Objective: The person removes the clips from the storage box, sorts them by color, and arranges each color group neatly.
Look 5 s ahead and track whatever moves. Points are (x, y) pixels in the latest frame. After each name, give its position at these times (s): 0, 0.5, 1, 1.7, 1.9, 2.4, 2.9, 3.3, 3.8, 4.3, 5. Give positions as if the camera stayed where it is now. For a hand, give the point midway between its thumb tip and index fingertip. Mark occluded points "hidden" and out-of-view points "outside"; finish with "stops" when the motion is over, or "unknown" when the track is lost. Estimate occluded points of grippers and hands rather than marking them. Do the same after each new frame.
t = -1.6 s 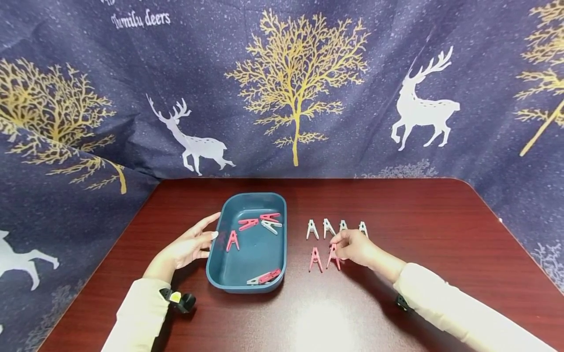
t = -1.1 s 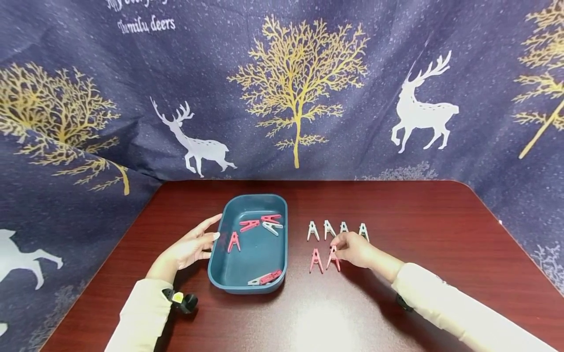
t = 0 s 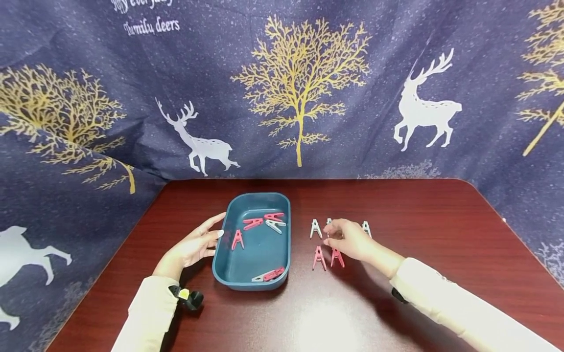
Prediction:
pink clip: (273, 274) (273, 274) (273, 274) (273, 274) (273, 274) (271, 273) (268, 272) (265, 271) (265, 264) (263, 255) (283, 245)
right hand: (325, 238) (297, 234) (269, 248) (269, 265) (276, 265) (276, 264) (277, 264) (273, 266) (268, 260) (269, 251) (287, 240)

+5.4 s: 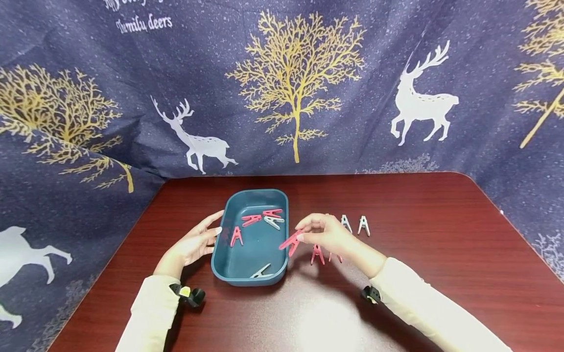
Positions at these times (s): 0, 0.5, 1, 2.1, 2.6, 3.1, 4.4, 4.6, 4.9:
pink clip: (292, 242) (317, 249) (339, 249) (351, 250) stops
right hand: (297, 235) (321, 241) (339, 242) (351, 245) (353, 246) (352, 241) (286, 212) (275, 214) (260, 219)

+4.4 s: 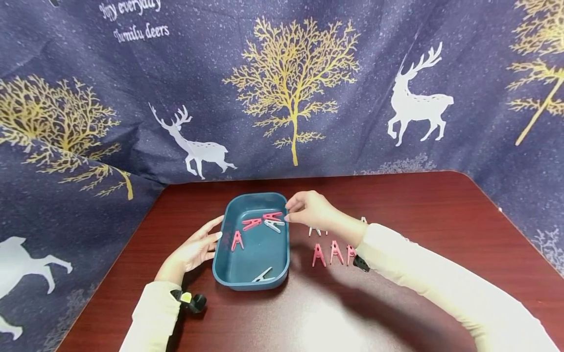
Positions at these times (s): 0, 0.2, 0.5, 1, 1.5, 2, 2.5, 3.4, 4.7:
pink clip: (237, 241) (237, 241) (237, 241) (237, 241) (237, 240) (236, 241) (234, 247) (230, 273) (242, 263)
right hand: (286, 215) (275, 217) (260, 222) (240, 229) (238, 233) (233, 245) (232, 247) (224, 271) (232, 259)

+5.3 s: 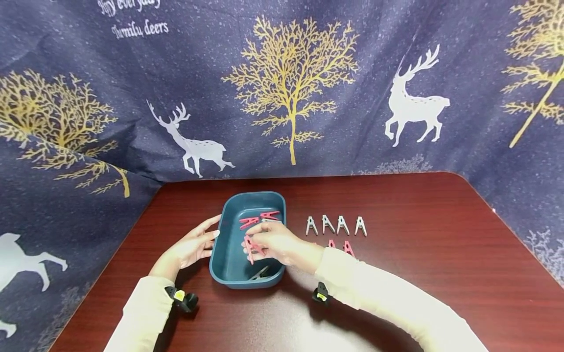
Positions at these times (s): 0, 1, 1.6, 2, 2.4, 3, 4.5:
pink clip: (252, 247) (296, 249) (320, 255) (339, 256) (353, 251) (364, 249) (366, 251)
right hand: (244, 241) (288, 240) (317, 246) (337, 248) (352, 244) (363, 242) (367, 244)

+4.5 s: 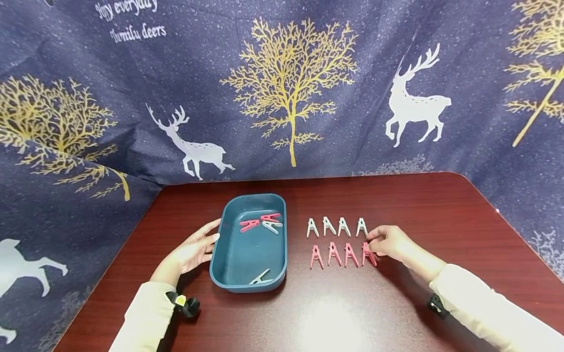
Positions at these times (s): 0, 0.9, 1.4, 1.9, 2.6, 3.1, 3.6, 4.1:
right hand: (368, 246) (336, 209) (304, 203) (277, 208) (260, 216) (259, 225) stops

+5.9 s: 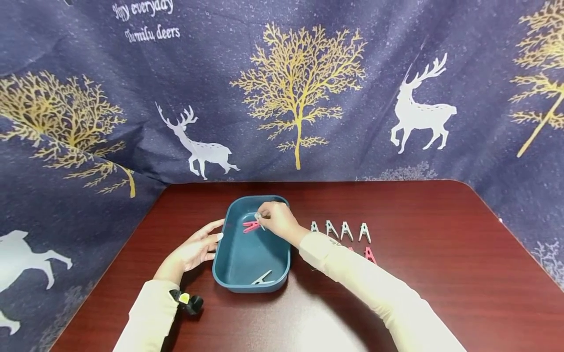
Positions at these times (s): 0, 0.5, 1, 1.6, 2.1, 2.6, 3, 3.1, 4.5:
white clip: (260, 219) (255, 212) (268, 212) (300, 208) (329, 215) (346, 217) (356, 218) (358, 218) (380, 230)
right hand: (256, 217) (254, 210) (267, 209) (298, 205) (329, 211) (347, 212) (357, 214) (359, 214) (381, 225)

